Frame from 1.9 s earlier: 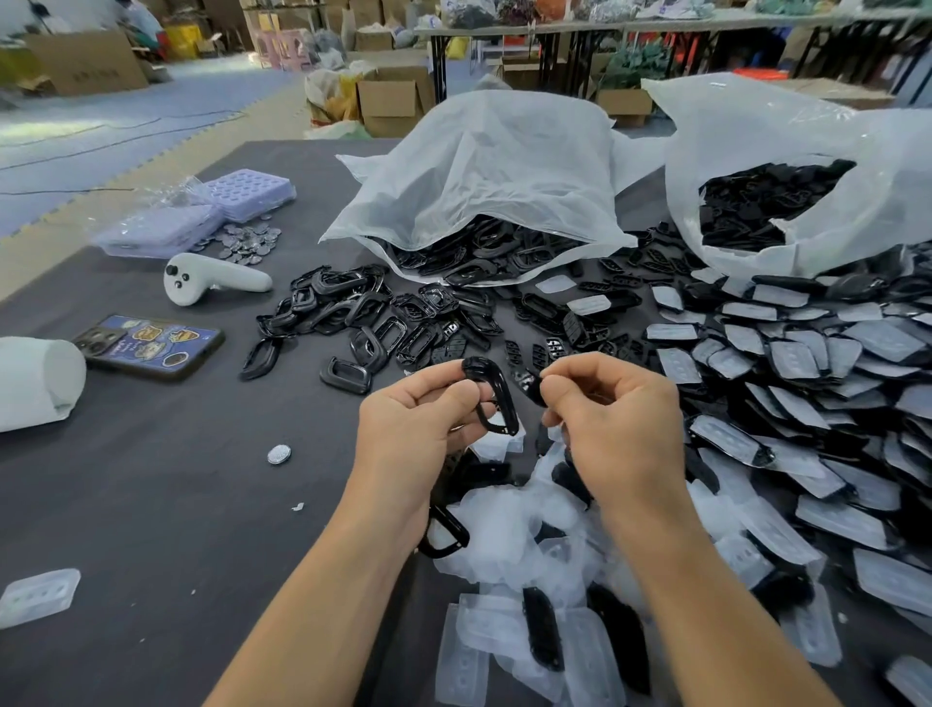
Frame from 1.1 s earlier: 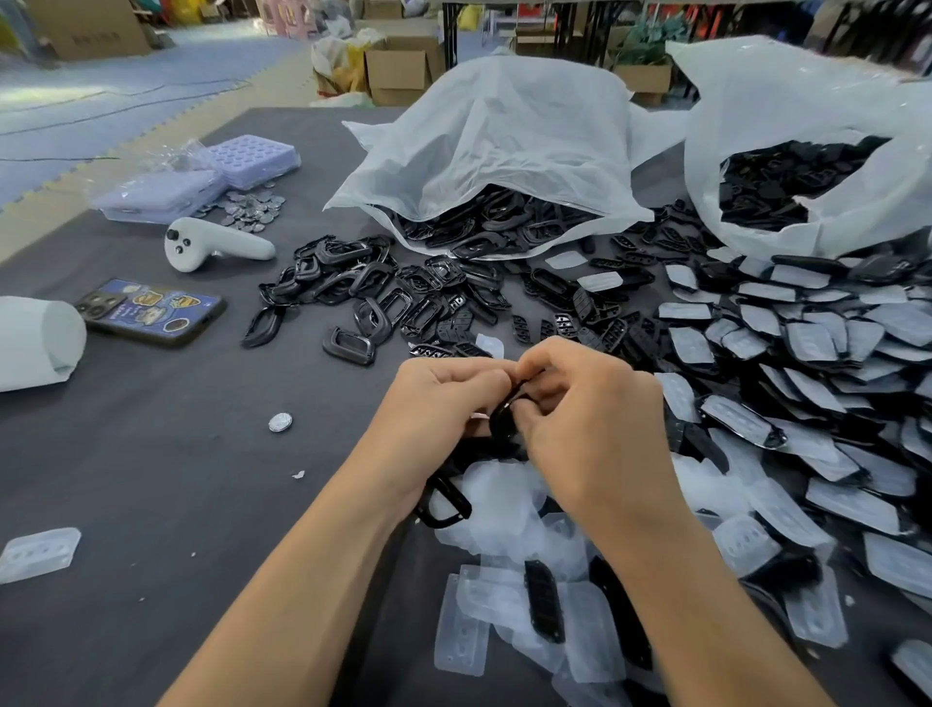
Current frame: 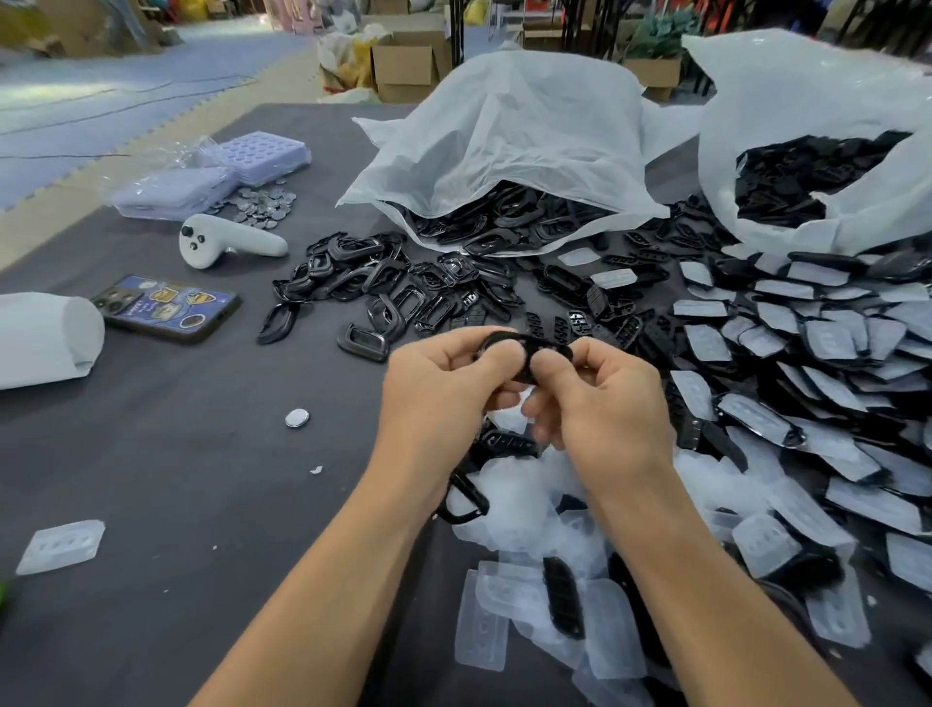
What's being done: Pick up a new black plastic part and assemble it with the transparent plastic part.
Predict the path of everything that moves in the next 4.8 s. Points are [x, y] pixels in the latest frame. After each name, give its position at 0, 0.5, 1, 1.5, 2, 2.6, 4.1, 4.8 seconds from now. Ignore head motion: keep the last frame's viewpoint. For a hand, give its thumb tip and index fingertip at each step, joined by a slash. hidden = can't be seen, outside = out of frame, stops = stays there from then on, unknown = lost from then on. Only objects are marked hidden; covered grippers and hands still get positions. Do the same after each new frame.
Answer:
black plastic key fob frame: [524, 354] [395, 325] [483, 391] [481, 368] [484, 364] [497, 373] [528, 385] [531, 385]
small black button insert: [526, 354] [398, 325] [487, 392] [485, 369] [489, 366] hidden hidden hidden
transparent plastic cover: hidden [511, 401] [521, 393] [525, 339] [520, 346] [512, 362] [522, 385] [523, 386]
left hand: [510, 357]/[523, 346] [398, 326]/[406, 318] [480, 390]/[501, 358] [480, 368]/[466, 351] [482, 348]/[489, 330] [470, 368]/[499, 347] [499, 392]/[519, 371] [506, 394]/[524, 394]
right hand: [534, 354]/[541, 386] [518, 408]/[503, 371] [537, 383]/[521, 380] [533, 351]/[535, 368] [525, 350]/[521, 359] [523, 366]/[515, 371] [529, 379]/[531, 357] [527, 377]/[530, 358]

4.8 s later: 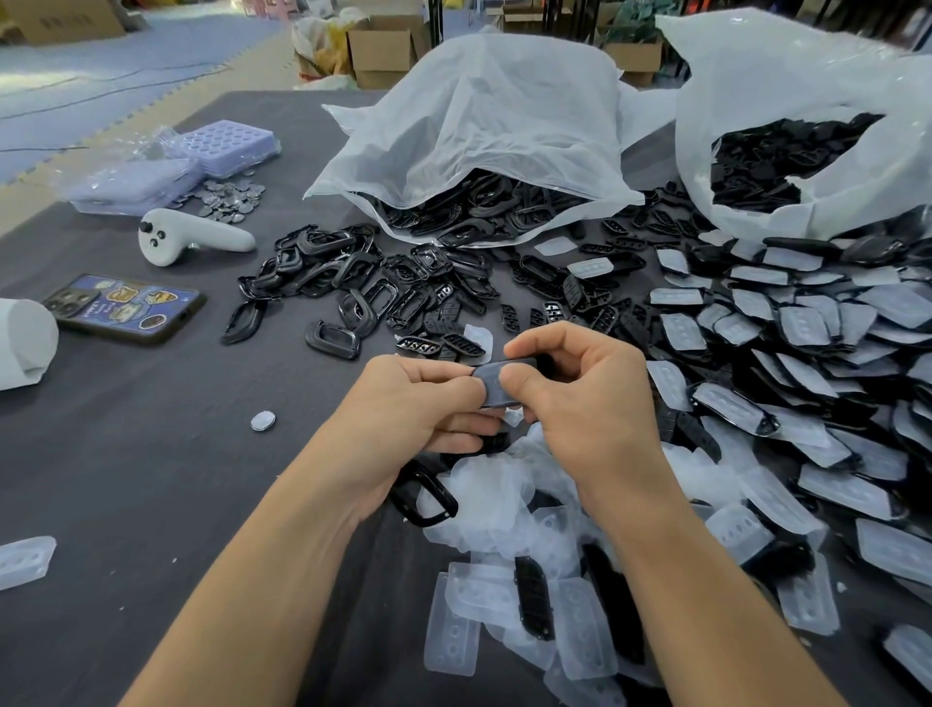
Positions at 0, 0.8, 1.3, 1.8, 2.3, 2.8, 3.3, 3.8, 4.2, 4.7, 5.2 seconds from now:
left hand: [481, 390]/[500, 390] [467, 377]/[501, 365] [466, 389]/[499, 375] [450, 403]/[497, 373] [471, 395]/[490, 388] [475, 389]/[488, 385] [470, 384]/[500, 376] [477, 394]/[492, 383] [470, 386]/[485, 373] [465, 394]/[496, 372] [464, 388]/[489, 385]
right hand: [502, 373]/[504, 354] [519, 374]/[510, 359] [503, 367]/[503, 370] [509, 361]/[501, 364] [496, 377]/[493, 365] [501, 386]/[498, 363] [517, 384]/[499, 363] [500, 365]/[491, 375] [519, 355]/[487, 343] [515, 378]/[510, 354] [513, 388]/[504, 358]

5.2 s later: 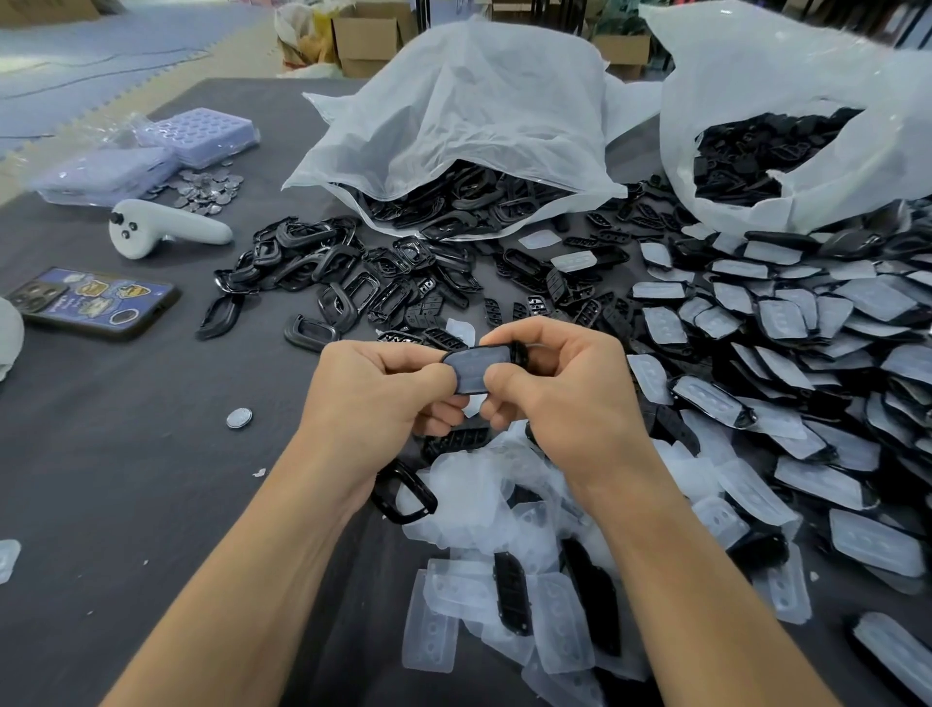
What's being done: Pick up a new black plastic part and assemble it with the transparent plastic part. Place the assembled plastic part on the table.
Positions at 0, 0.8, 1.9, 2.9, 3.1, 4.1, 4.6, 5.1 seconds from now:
black plastic key fob frame: hidden hidden hidden [370, 269] [429, 329] [433, 325] [457, 335] [471, 346]
small black button insert: hidden hidden hidden [493, 330] [508, 327] [479, 341] stops
left hand: [445, 383]/[469, 379] [457, 364]/[461, 343] [373, 330]/[391, 323] [340, 282]/[361, 294] [387, 330]/[407, 328] [406, 352]/[406, 343] [428, 359]/[421, 354] [460, 392]/[470, 350]
right hand: [495, 382]/[485, 352] [484, 367]/[474, 368] [639, 341]/[599, 290] [514, 335]/[501, 320] [525, 339]/[516, 315] [488, 347]/[494, 317] [488, 341]/[488, 337] [506, 338]/[505, 341]

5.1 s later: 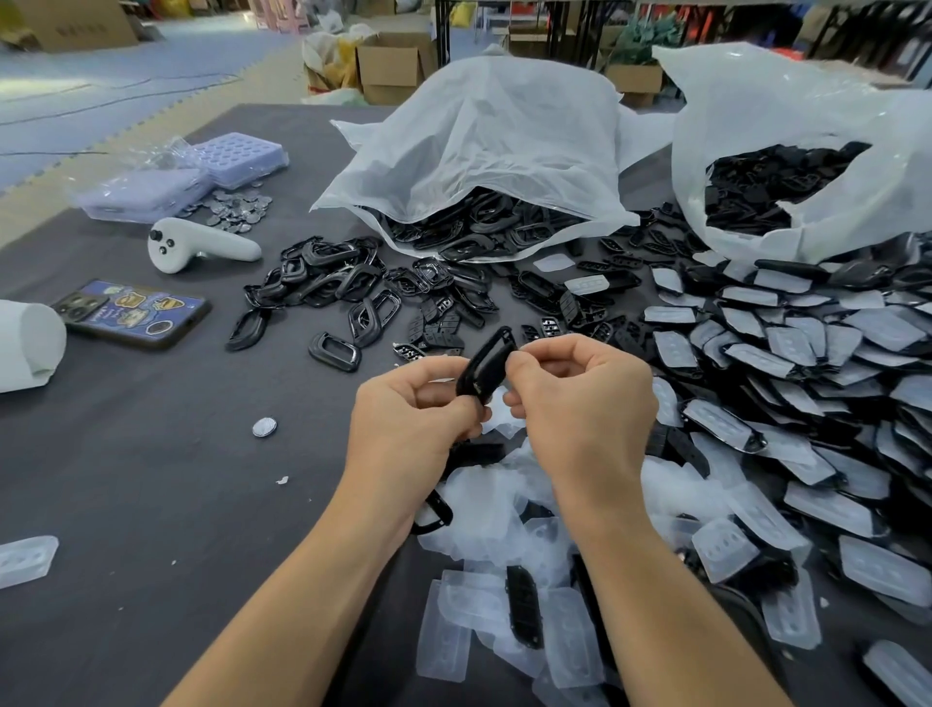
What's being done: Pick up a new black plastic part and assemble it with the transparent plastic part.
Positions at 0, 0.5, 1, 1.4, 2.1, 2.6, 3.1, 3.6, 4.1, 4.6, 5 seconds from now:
black plastic key fob frame: [486, 364] [470, 379] [472, 382] [477, 384] [454, 386] [359, 358] [378, 354] [419, 383] [441, 387] [446, 376] [437, 375]
small black button insert: [494, 366] [478, 373] [475, 379] [479, 382] [459, 384] [359, 357] [377, 348] [422, 381] [442, 384] [446, 373] [438, 372]
transparent plastic cover: [431, 368] [431, 368] [431, 368] [431, 368] [425, 371] [422, 373] [436, 338] [477, 371] [470, 380] [461, 417] [461, 417]
left hand: [474, 409]/[485, 368] [483, 391]/[504, 400] [481, 395]/[501, 397] [487, 400]/[493, 386] [460, 399]/[481, 368] [361, 363]/[368, 341] [382, 353]/[387, 350] [421, 385]/[432, 357] [451, 396]/[462, 369] [471, 395]/[472, 372] [454, 387]/[461, 373]
right hand: [520, 358]/[519, 360] [499, 364]/[488, 364] [491, 364]/[487, 347] [485, 388]/[483, 375] [481, 389]/[466, 380] [460, 365]/[420, 347] [459, 341]/[452, 346] [487, 372]/[488, 379] [470, 369]/[481, 388] [473, 376]/[474, 364] [461, 393]/[460, 380]

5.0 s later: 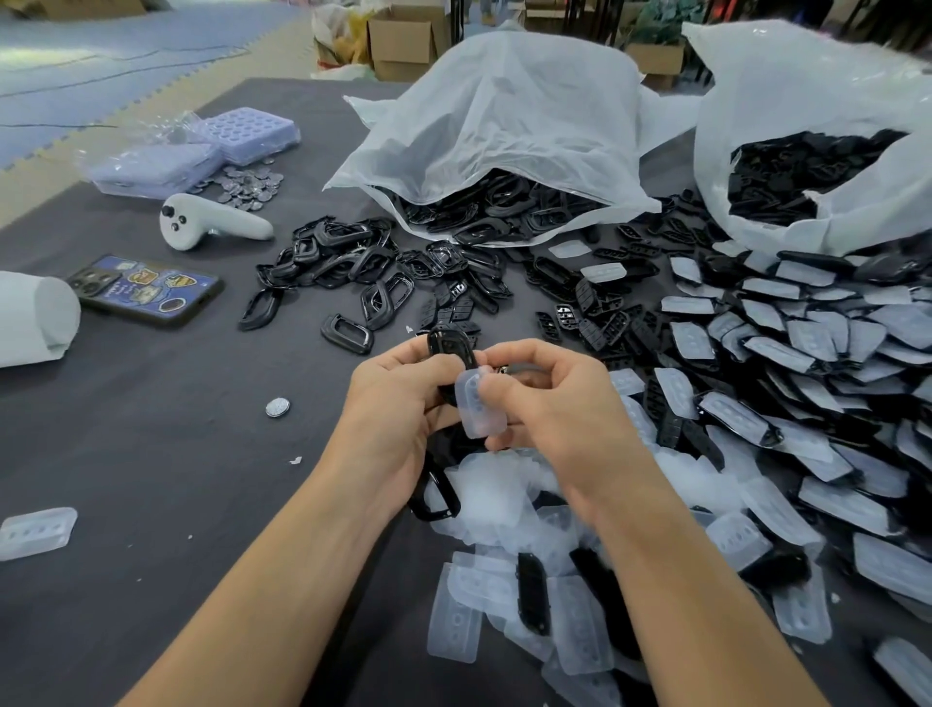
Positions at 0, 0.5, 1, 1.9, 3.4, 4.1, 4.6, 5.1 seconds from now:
black plastic key fob frame: [453, 360] [466, 374] [472, 381] [504, 392] [505, 396] [491, 388] [492, 372] [491, 365]
small black button insert: [454, 357] [467, 373] [473, 380] hidden hidden hidden hidden hidden
transparent plastic cover: [479, 402] [496, 370] [515, 384] [500, 386] [508, 404] [489, 390] [493, 373] [487, 365]
left hand: [470, 372]/[477, 358] [474, 384]/[488, 347] [481, 389]/[499, 351] [507, 401]/[530, 372] [496, 389]/[521, 370] [474, 369]/[487, 363] [461, 367]/[478, 355] [464, 378]/[492, 360]
right hand: [477, 378]/[477, 365] [511, 357]/[499, 351] [513, 362]/[505, 364] [502, 365]/[513, 370] [501, 367]/[510, 378] [493, 388]/[495, 387] [501, 374]/[495, 353] [495, 395]/[492, 344]

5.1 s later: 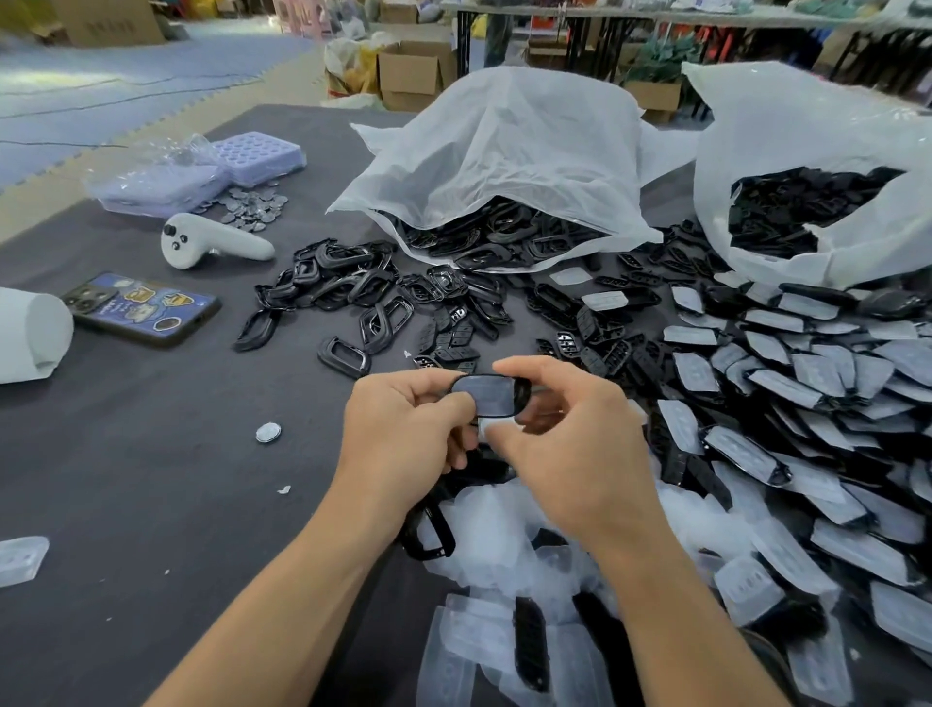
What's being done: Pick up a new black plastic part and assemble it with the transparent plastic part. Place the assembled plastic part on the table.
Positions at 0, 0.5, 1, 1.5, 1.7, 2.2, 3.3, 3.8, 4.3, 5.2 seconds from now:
black plastic key fob frame: [489, 395] [661, 368] hidden hidden hidden hidden hidden hidden hidden hidden
transparent plastic cover: [485, 395] [652, 365] hidden hidden hidden hidden hidden hidden hidden hidden
black plastic key fob frame: [344, 357] [344, 358] [345, 359] [375, 334] [423, 350] [464, 374] [478, 385] [460, 389] [478, 396] [482, 384]
small black button insert: hidden hidden hidden [453, 350] [499, 362] [492, 412] [495, 387] [467, 385] [483, 393] [486, 382]
left hand: [461, 407]/[491, 389] [383, 358]/[400, 357] [370, 366]/[352, 330] [326, 319]/[357, 342] [382, 344]/[412, 354] [418, 351]/[434, 353] [490, 403]/[478, 356] [482, 392]/[481, 353] [490, 414]/[498, 380] [470, 402]/[489, 385]
right hand: [493, 426]/[491, 373] [656, 397]/[665, 338] [477, 374]/[451, 356] [478, 363]/[447, 357] [493, 380]/[478, 367] [485, 401]/[486, 391] [491, 396]/[485, 380] [490, 410]/[449, 387] [508, 379]/[495, 395] [527, 364]/[495, 374]

